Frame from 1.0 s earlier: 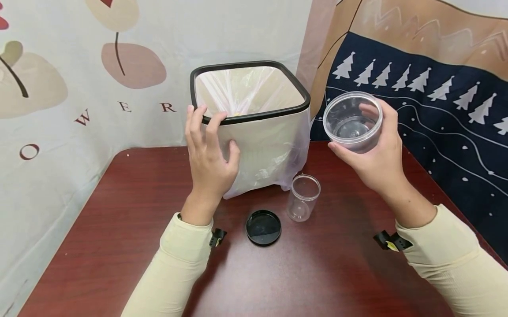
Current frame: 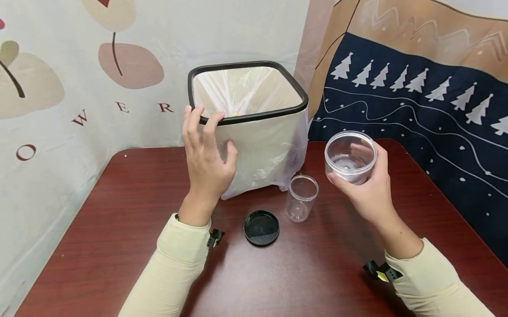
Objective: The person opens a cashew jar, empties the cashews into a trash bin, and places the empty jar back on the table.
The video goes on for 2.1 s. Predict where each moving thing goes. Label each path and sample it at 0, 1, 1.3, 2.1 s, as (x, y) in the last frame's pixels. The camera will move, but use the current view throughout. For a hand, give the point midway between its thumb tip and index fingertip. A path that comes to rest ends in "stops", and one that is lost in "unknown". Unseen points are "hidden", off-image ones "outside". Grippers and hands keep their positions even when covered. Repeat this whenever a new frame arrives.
wide clear plastic jar: (350, 159) (341, 178) (335, 184) (327, 196)
right hand: (340, 158) (332, 176) (327, 180) (318, 194)

